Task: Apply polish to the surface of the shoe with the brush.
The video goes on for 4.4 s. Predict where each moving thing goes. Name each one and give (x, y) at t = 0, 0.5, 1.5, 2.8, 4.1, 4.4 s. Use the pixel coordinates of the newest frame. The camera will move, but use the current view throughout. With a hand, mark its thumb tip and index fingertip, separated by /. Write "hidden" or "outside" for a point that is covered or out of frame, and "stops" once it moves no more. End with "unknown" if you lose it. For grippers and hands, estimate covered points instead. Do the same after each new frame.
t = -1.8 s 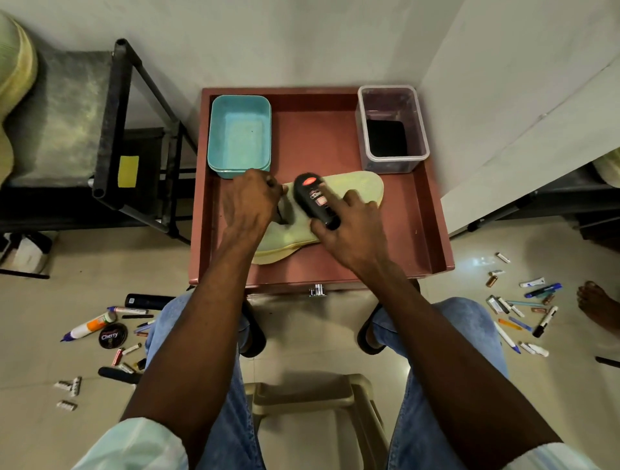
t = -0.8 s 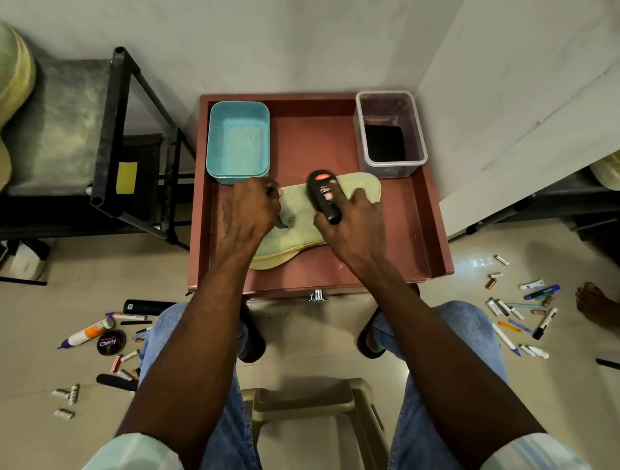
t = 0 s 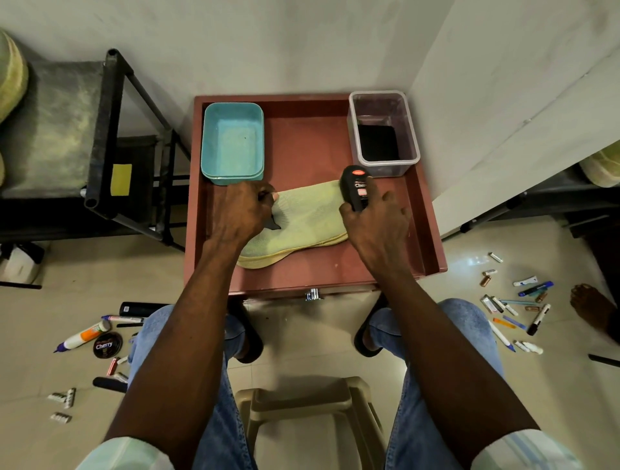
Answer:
black Cherry shoe polish brush: (356, 188) (319, 207) (342, 205) (312, 214) (325, 198) (386, 189)
right hand: (346, 202)/(368, 177) (314, 226)/(324, 194) (336, 217)/(353, 191) (321, 227)/(324, 200) (320, 214)/(330, 186) (366, 202)/(380, 179)

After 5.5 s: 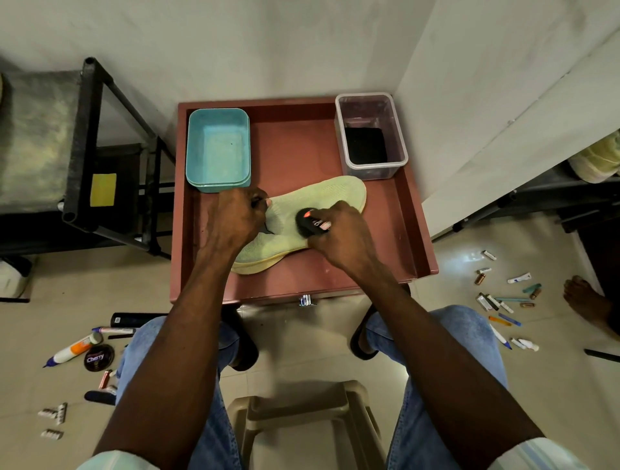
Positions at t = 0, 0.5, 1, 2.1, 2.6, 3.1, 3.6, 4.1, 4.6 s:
black Cherry shoe polish brush: (314, 223) (346, 202) (305, 214) (321, 217) (322, 212) (316, 209) (305, 188) (332, 186) (301, 242)
left hand: (262, 196)/(264, 194) (264, 197)/(265, 194) (266, 200)/(267, 197) (266, 200)/(267, 198) (264, 197)/(265, 195) (266, 199)/(267, 196) (269, 201)/(271, 198) (269, 201)/(269, 196) (242, 242)/(241, 234)
right hand: (312, 237)/(312, 211) (334, 220)/(343, 192) (306, 232)/(310, 202) (325, 228)/(329, 201) (316, 230)/(322, 201) (322, 222)/(329, 191) (302, 206)/(311, 178) (315, 206)/(323, 176) (287, 261)/(304, 229)

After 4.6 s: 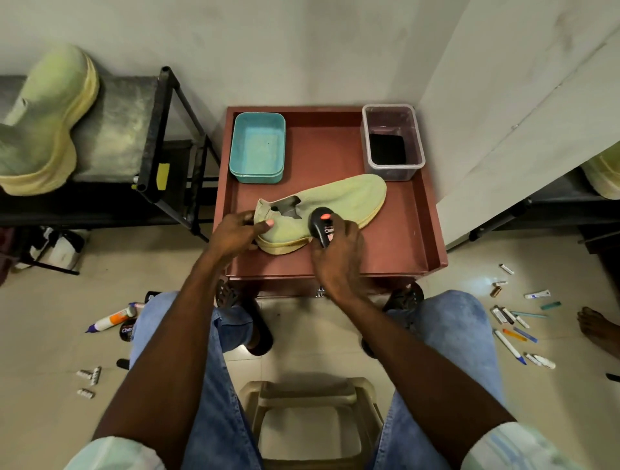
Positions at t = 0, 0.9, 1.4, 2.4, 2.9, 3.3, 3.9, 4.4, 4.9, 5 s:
black Cherry shoe polish brush: (324, 227) (295, 248) (337, 227) (354, 223) (307, 229) (317, 216) (308, 210) (315, 214) (339, 208) (383, 186)
left hand: (273, 223)/(273, 217) (267, 209)/(265, 235) (267, 208)/(266, 235) (288, 266)/(266, 220) (264, 219)/(265, 232) (280, 245)/(257, 214) (264, 246)/(257, 217) (264, 242)/(263, 211) stops
right hand: (311, 242)/(327, 216) (294, 269)/(295, 239) (325, 240)/(342, 217) (344, 236)/(363, 213) (295, 250)/(309, 219) (309, 232)/(322, 205) (310, 223)/(320, 196) (311, 230)/(320, 203) (338, 217)/(352, 192) (369, 196)/(383, 179)

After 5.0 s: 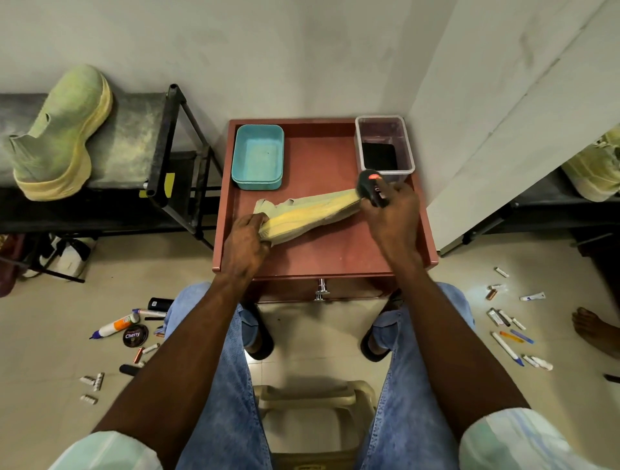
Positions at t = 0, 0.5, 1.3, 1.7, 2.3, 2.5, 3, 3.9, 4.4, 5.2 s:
pale green slip-on shoe with yellow sole: (316, 213) (318, 214) (320, 214) (321, 217) (321, 214) (322, 211) (303, 214) (288, 212) stops
black Cherry shoe polish brush: (373, 189) (356, 199) (364, 198) (338, 202) (327, 205) (282, 226) (273, 230) (320, 199) (278, 205) (318, 192)
left hand: (266, 246)/(263, 216) (268, 247)/(264, 218) (274, 249)/(269, 221) (273, 250)/(269, 221) (271, 251)/(262, 222) (269, 246)/(261, 220) (250, 252)/(244, 229) (249, 250)/(234, 219) (257, 236)/(243, 220) (255, 243)/(244, 219)
right hand: (361, 198)/(373, 183) (355, 206)/(362, 191) (341, 214)/(356, 196) (324, 219)/(334, 198) (312, 222)/(323, 200) (279, 242)/(284, 218) (269, 249)/(273, 223) (311, 211)/(320, 190) (274, 221)/(276, 197) (312, 203)/(317, 184)

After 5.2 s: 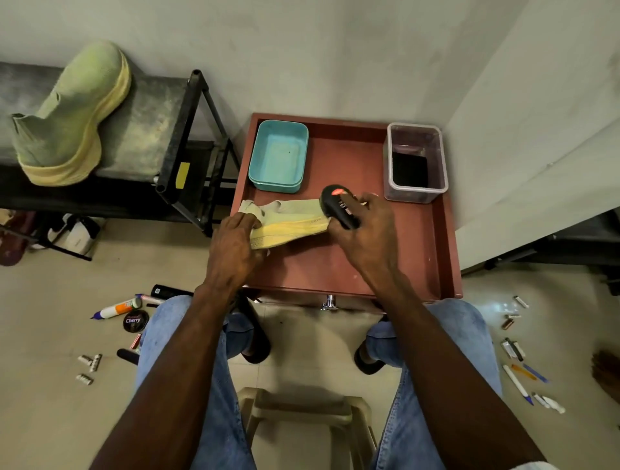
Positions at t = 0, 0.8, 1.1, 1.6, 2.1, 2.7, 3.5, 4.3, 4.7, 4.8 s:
pale green slip-on shoe with yellow sole: (308, 219) (304, 218) (302, 217) (314, 238) (324, 255) (321, 255) (327, 251) (310, 224) (304, 221) (303, 224)
black Cherry shoe polish brush: (340, 206) (256, 245) (282, 227) (335, 225) (318, 232) (325, 237) (354, 231) (353, 198) (326, 212) (290, 239)
left hand: (266, 253)/(256, 225) (243, 254)/(239, 229) (245, 259)/(242, 235) (277, 259)/(252, 232) (281, 281)/(267, 237) (274, 290)/(271, 286) (282, 243)/(304, 262) (261, 221)/(289, 236) stops
right hand: (333, 219)/(340, 197) (252, 262)/(258, 234) (277, 243)/(286, 216) (323, 241)/(337, 218) (323, 245)/(334, 224) (324, 247)/(337, 227) (345, 234)/(359, 217) (328, 217)/(351, 189) (303, 238)/(320, 203) (287, 257)/(298, 221)

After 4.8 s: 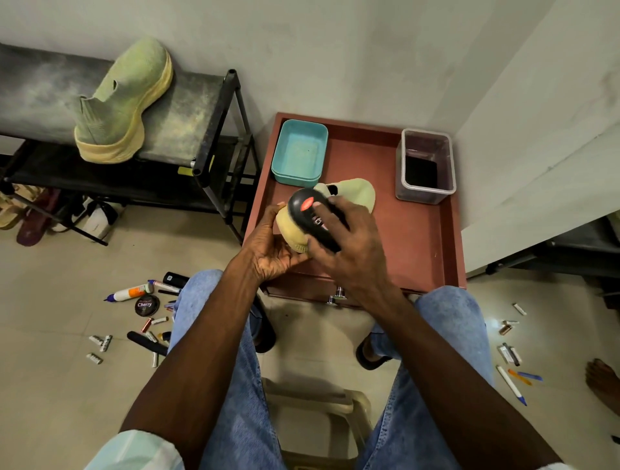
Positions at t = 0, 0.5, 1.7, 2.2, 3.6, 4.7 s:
pale green slip-on shoe with yellow sole: (324, 211) (332, 219) stops
black Cherry shoe polish brush: (317, 219) (342, 223) (324, 210) (297, 232) (324, 218) (344, 211)
left hand: (291, 206)/(311, 221) (295, 208)/(296, 221) (288, 202)/(287, 211) stops
right hand: (313, 235)/(325, 204) (340, 235)/(344, 206) (314, 233)/(318, 207) (293, 250)/(297, 222) (316, 232)/(327, 210) (319, 231)/(330, 209)

